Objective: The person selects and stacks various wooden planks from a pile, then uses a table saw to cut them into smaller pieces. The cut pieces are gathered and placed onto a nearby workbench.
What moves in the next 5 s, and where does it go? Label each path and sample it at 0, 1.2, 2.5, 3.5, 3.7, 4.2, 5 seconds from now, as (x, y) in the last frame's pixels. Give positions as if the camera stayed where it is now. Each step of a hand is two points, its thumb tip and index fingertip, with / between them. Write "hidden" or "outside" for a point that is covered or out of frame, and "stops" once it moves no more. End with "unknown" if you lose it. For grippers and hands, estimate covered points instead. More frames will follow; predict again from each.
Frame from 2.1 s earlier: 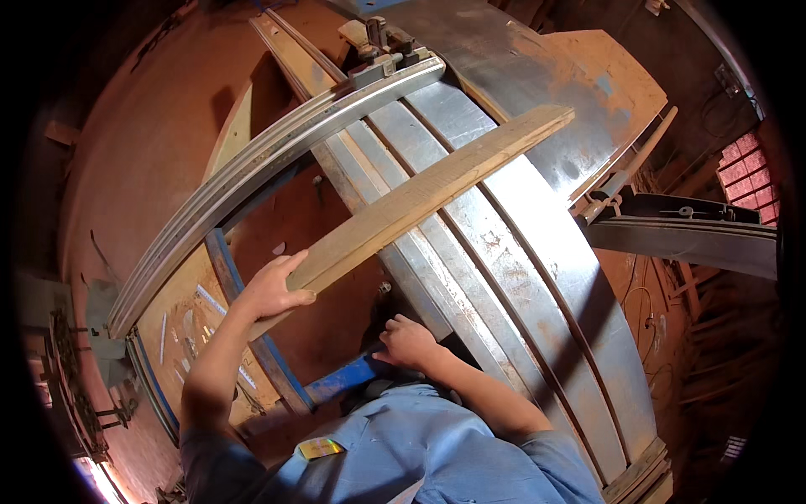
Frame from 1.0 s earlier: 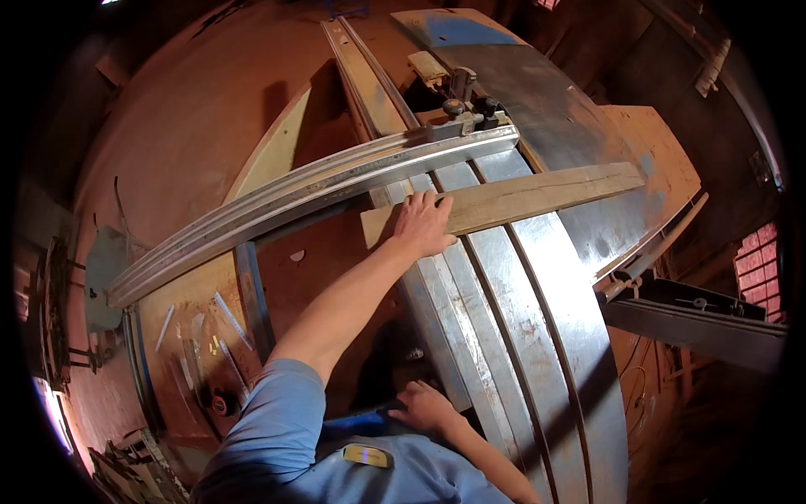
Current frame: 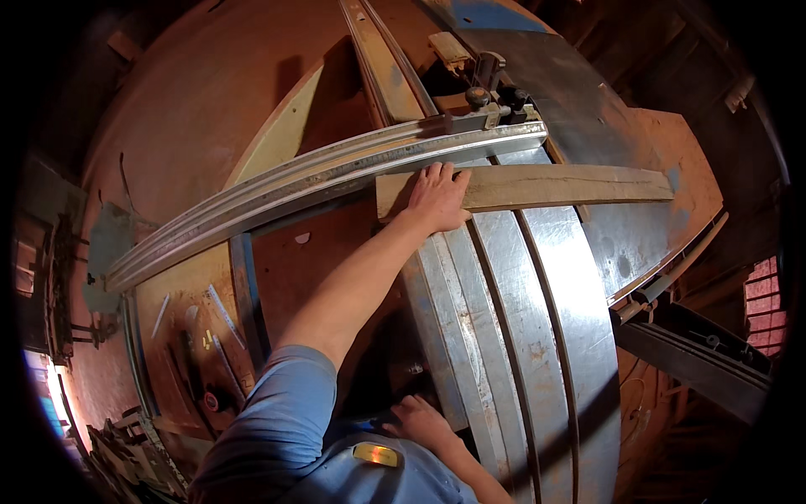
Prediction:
wooden plank with dark speckles: (529, 188) (536, 182) (529, 161) (532, 165) (526, 165) stops
metal sliding saw table with fence: (516, 315) (516, 315) (516, 315) (545, 324) (543, 319) (538, 314) (535, 312)
left hand: (465, 216)/(466, 173) (483, 212)/(476, 174) (478, 195)/(466, 164) (404, 193)/(382, 143) (399, 197)/(376, 147) stops
right hand: (386, 426)/(400, 415) (385, 427)/(394, 416) (379, 428)/(391, 416) (491, 191)/(503, 200) (484, 184)/(503, 191) (481, 180)/(506, 194) (477, 178)/(505, 192)

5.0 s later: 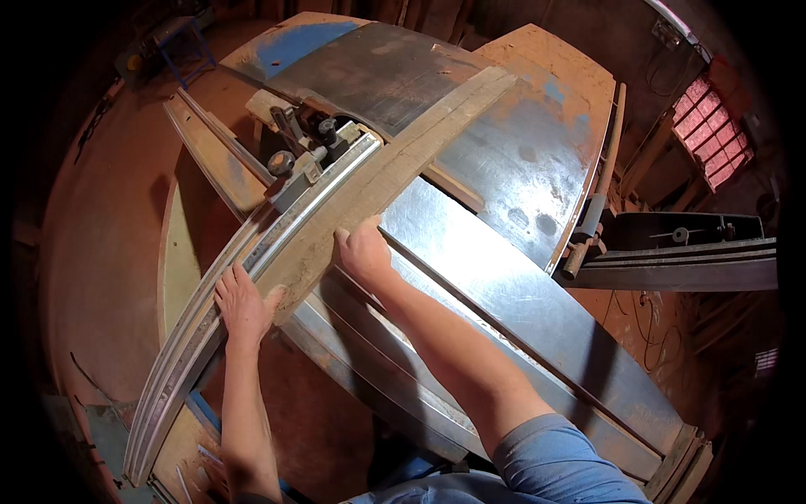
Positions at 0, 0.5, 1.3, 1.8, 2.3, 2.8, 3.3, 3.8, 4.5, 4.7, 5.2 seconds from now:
wooden plank with dark speckles: (375, 184) (368, 188) (335, 217) (334, 214) (335, 216) (331, 224) (319, 237) (330, 228) (338, 216) (341, 213) (370, 320)
cracked wooden plank: hidden hidden (445, 111) (445, 111) (438, 115) (471, 126) (534, 189) (542, 187) (565, 215) (581, 251) (606, 353)
left hand: (276, 293)/(234, 261) (275, 291)/(235, 259) (276, 287)/(237, 256) (275, 284)/(237, 257) (273, 295)/(234, 260) (279, 290)/(238, 255) (270, 318)/(265, 317) (300, 307)/(264, 288) (303, 305)/(270, 267) (292, 304)/(262, 269) (357, 424)/(324, 398)
right hand: (339, 231)/(377, 223) (337, 229)/(377, 221) (335, 226)/(374, 218) (371, 223)/(381, 226) (466, 123)/(457, 117) (470, 123)/(464, 119) (545, 197)/(544, 186) (528, 217)/(554, 199) (541, 269)/(573, 245) (557, 284)/(563, 265) (595, 386)/(559, 370)

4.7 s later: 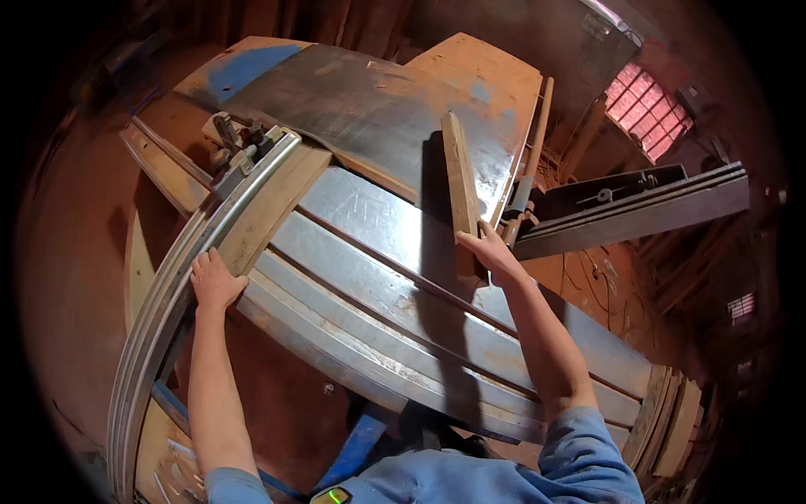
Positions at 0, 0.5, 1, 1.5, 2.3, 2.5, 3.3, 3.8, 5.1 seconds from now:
wooden plank with dark speckles: (275, 204) (308, 290) (412, 342) (433, 348) (413, 354) stops
cracked wooden plank: (463, 195) (502, 274) (516, 309) (430, 310) (362, 290) (361, 292) (360, 297) (366, 299) (348, 283)
metal sliding saw table with fence: (409, 318) (409, 318) (409, 318) (409, 318) (435, 327) (436, 329) (440, 329) (441, 327) (430, 326)
left hand: (239, 282)/(213, 253) (301, 384)/(268, 358) (420, 430)/(386, 391) (382, 394)/(356, 367) (274, 365)/(287, 354) (273, 365)/(283, 356) (281, 370)/(287, 360) (295, 379)/(285, 361) (265, 353)/(283, 352)
right hand: (457, 234)/(468, 224) (514, 319)/(476, 311) (520, 338)/(470, 338) (438, 389)/(418, 373) (398, 455)/(382, 428) (400, 455)/(382, 429) (400, 459)/(386, 437) (396, 470)/(377, 451) (364, 474)/(342, 446)

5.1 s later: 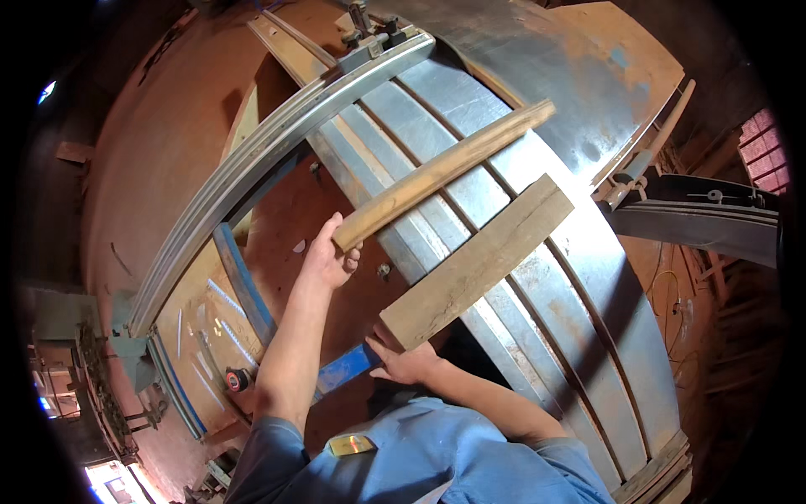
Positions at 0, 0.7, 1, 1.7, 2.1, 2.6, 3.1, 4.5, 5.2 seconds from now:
cracked wooden plank: (443, 170) (458, 174) (464, 159) (433, 99) (423, 95) (423, 90) (416, 76) stops
metal sliding saw table with fence: (510, 258) (508, 249) (506, 243) (475, 201) (475, 201) (475, 201) (475, 201) (495, 196) (495, 193)
left hand: (338, 214)/(357, 220) (398, 246)/(382, 191) (404, 224)/(392, 177) (397, 140)/(385, 105) (388, 136)/(375, 104) (388, 130)/(372, 103) (380, 123)/(365, 100) (370, 124)/(347, 89) (370, 123)/(350, 87)
right hand: (375, 376)/(371, 338) (373, 380)/(369, 341) (374, 377)/(371, 340) (381, 379)/(380, 345) (382, 376)/(377, 345) (376, 376)/(375, 346) (385, 369)/(376, 347) (396, 99)/(430, 104) (395, 98)/(423, 105)

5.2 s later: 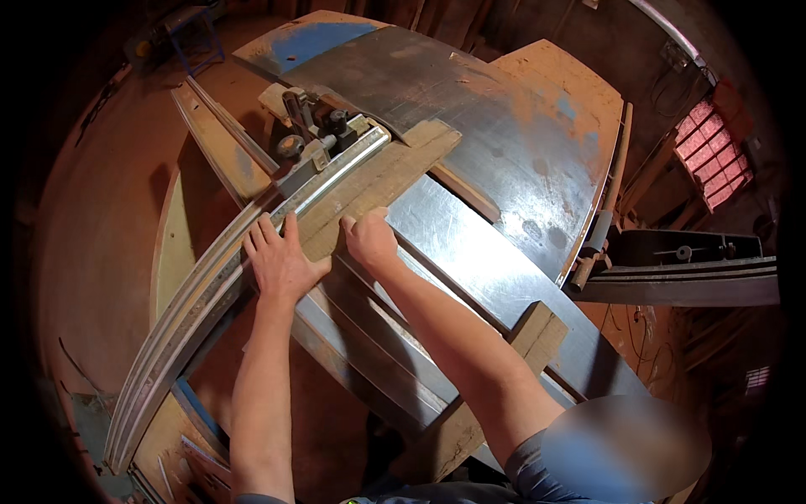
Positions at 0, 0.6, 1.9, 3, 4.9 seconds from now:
cracked wooden plank: (368, 189) (357, 193) (354, 201) (375, 314) (521, 445)
small cracked wood block: (432, 136) (432, 136) (514, 208) (609, 416) (596, 468)
metal sliding saw table with fence: (474, 315) (462, 316) (463, 340) stops
left hand: (320, 261)/(288, 212) (324, 254)/(290, 208) (319, 269)/(298, 229) (311, 379)/(304, 343) (440, 480)/(435, 466)
right hand: (345, 217)/(379, 220) (356, 226)/(369, 231) (533, 197)/(529, 186) (597, 443)/(571, 394) (594, 465)/(578, 445)

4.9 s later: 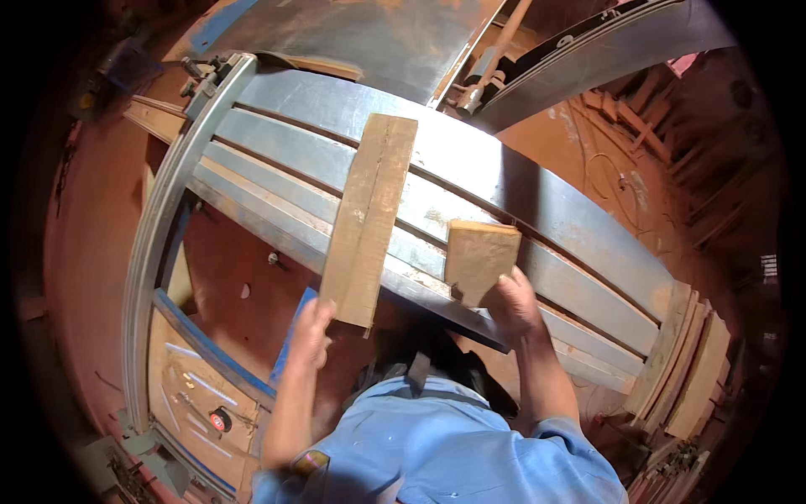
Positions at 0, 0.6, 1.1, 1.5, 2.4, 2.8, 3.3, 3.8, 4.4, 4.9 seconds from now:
wooden plank with dark speckles: (366, 330) (366, 330) (366, 330) (366, 330) (366, 330) (366, 330) (366, 330) (360, 286) (377, 345) (375, 360)
cracked wooden plank: (369, 219) (369, 219) (369, 219) (369, 219) (369, 219) (369, 219) (369, 219) (393, 274) (416, 363) (424, 383)
small cracked wood block: (481, 262) (334, 375) (244, 411) (246, 425) (223, 490) (210, 498) (142, 503) hidden hidden hidden
left hand: (328, 301)/(336, 296) (342, 391)/(316, 357) (274, 408)/(246, 402) (271, 426)/(247, 421) (237, 482)/(236, 476) (213, 492)/(213, 487) (166, 465)/(168, 453) (227, 447)/(225, 423) (389, 383)/(393, 367) (362, 370)/(369, 362)
right hand: (500, 273)/(481, 255) (383, 376)/(371, 335) (414, 324)/(411, 329) (429, 289)/(412, 296) (383, 253)/(372, 254) (288, 297)/(295, 291) (364, 307)/(353, 301) (403, 331)/(388, 315) (427, 413)/(408, 395) (434, 431)/(433, 410)

